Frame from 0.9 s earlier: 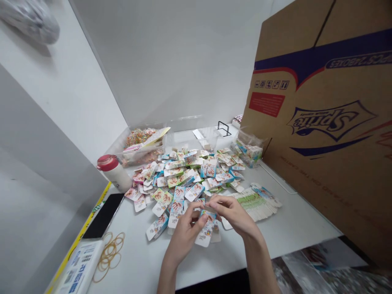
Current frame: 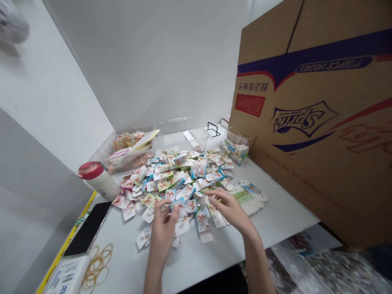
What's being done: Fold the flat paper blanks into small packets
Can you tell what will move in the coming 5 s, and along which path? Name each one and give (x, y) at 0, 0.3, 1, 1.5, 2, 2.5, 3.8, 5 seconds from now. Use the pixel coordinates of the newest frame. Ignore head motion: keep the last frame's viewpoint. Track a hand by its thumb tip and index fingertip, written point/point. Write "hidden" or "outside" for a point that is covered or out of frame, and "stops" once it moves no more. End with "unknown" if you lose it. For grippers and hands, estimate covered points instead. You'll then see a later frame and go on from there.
blue and white paper packet: (176, 207) (130, 217) (139, 223) stops
blue and white paper packet: (252, 189) (254, 192) (204, 194) (188, 217) (191, 217) (197, 222) (192, 220) (167, 219)
left hand: (176, 207)/(169, 203) (132, 213)/(118, 220) (170, 204)/(176, 193) (192, 215)/(191, 196) (198, 215)/(200, 206) (199, 214)/(199, 209) (190, 209)/(188, 204) (194, 205)/(195, 197)
right hand: (211, 197)/(204, 193) (258, 197)/(259, 190) (208, 201)/(204, 199) (197, 209)/(191, 204) (194, 207)/(198, 212) (202, 206)/(199, 198) (196, 208)/(191, 204) (242, 189)/(239, 187)

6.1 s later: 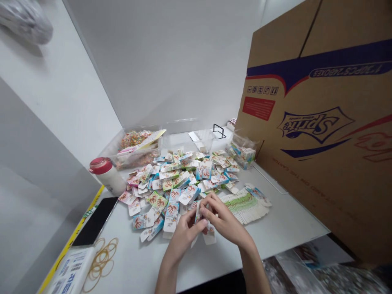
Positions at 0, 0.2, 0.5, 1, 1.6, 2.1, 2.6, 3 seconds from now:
blue and white paper packet: (198, 220) (198, 222) (207, 223) (206, 227) (203, 224) (197, 223) (189, 194) (189, 194)
left hand: (207, 219)/(210, 212) (208, 219)/(209, 219) (212, 221)/(202, 207) (211, 219)/(207, 216) (207, 218)/(200, 209) (200, 209)/(195, 204) unknown
right hand: (202, 208)/(202, 215) (205, 206)/(207, 217) (210, 207)/(206, 204) (210, 209)/(211, 216) (208, 211)/(209, 217) (205, 209)/(198, 203) (208, 187)/(206, 176) (260, 201)/(257, 193)

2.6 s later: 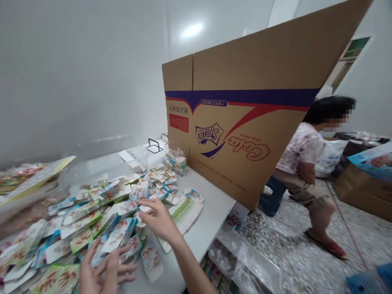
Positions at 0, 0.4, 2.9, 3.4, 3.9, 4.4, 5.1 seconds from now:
blue and white paper packet: hidden (192, 195) (141, 263) (127, 271) (126, 270) (89, 265) (85, 293)
right hand: (142, 212)/(139, 200) (194, 200)/(192, 193) (142, 244)/(137, 237) (132, 247)/(137, 246) (131, 248)/(123, 245) (174, 203)/(170, 195) (168, 213)/(165, 212)

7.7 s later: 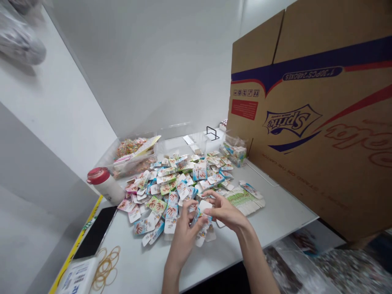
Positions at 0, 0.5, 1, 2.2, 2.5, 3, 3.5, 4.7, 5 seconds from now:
blue and white paper packet: (202, 220) (200, 222) (198, 221) (211, 184) (202, 182) (203, 185) stops
blue and white paper packet: hidden hidden hidden hidden (248, 188) (247, 188) (226, 182) (196, 219) (202, 219)
left hand: (205, 216)/(200, 205) (203, 214)/(200, 208) (197, 211)/(195, 208) (185, 203)/(181, 197) (189, 204)/(185, 198) (189, 204)/(187, 200) (196, 205)/(200, 199) (206, 218)/(208, 214) (208, 221)/(206, 216)
right hand: (204, 211)/(203, 200) (202, 209)/(204, 208) (203, 213)/(199, 212) (210, 190)/(212, 182) (198, 191)/(197, 181) (246, 192)/(246, 185) (232, 190)/(229, 186) (202, 206)/(205, 212) (207, 203)/(206, 207)

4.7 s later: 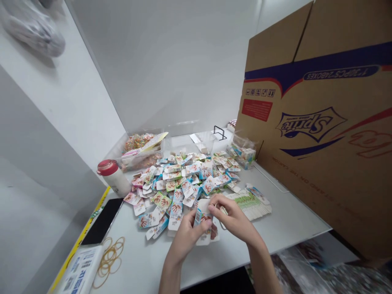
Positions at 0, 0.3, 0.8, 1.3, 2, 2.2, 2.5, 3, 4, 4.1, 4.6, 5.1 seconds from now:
blue and white paper packet: (203, 219) (208, 220) (209, 227) (208, 224) (210, 225) (207, 220) (207, 220) (208, 213) hidden hidden hidden hidden
blue and white paper packet: hidden hidden hidden hidden hidden (257, 193) (256, 194) (248, 185) (204, 219) stops
left hand: (212, 219)/(213, 215) (215, 222)/(212, 216) (213, 220)/(212, 210) (211, 218)/(203, 205) (208, 217)/(200, 203) (203, 220)/(193, 203) (205, 220)/(202, 209) (215, 219)/(214, 212) (219, 233)/(217, 216) (221, 238)/(216, 219) (214, 224)/(216, 218) (214, 228)/(213, 221)
right hand: (209, 206)/(211, 213) (214, 203)/(212, 208) (213, 209)/(212, 209) (210, 209)/(213, 210) (211, 210)/(207, 210) (215, 206)/(209, 204) (254, 196)/(254, 189) (255, 194)/(252, 191) (207, 211)/(207, 219) (209, 212)/(209, 221) (208, 215)/(207, 222) (209, 218)/(204, 224)

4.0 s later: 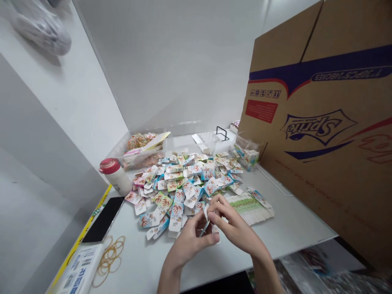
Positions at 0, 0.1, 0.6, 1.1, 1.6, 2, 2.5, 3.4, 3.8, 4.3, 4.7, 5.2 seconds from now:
blue and white paper packet: (206, 222) (207, 223) (207, 222) (206, 223) (200, 224) (198, 228) (197, 231) (203, 224) (207, 221) (205, 220) (203, 217) (208, 220)
left hand: (222, 237)/(219, 218) (223, 241)/(218, 222) (216, 226)/(217, 220) (216, 231)/(215, 224) (215, 231)/(216, 226) (213, 229)/(212, 215) (213, 238)/(211, 215) (205, 215)/(214, 213) (203, 212)/(211, 216) (200, 208)/(207, 213) (212, 224)/(209, 217) (214, 225)/(204, 207)
right hand: (209, 213)/(209, 221) (211, 214)/(211, 223) (210, 218)/(209, 225) (211, 221)/(206, 226) (204, 219)/(201, 230) (204, 220)/(195, 221) (201, 220)/(201, 228) (209, 222)/(208, 220) (205, 229)/(202, 223) (206, 224)/(208, 224) (212, 217)/(209, 226) (211, 217)/(209, 203)

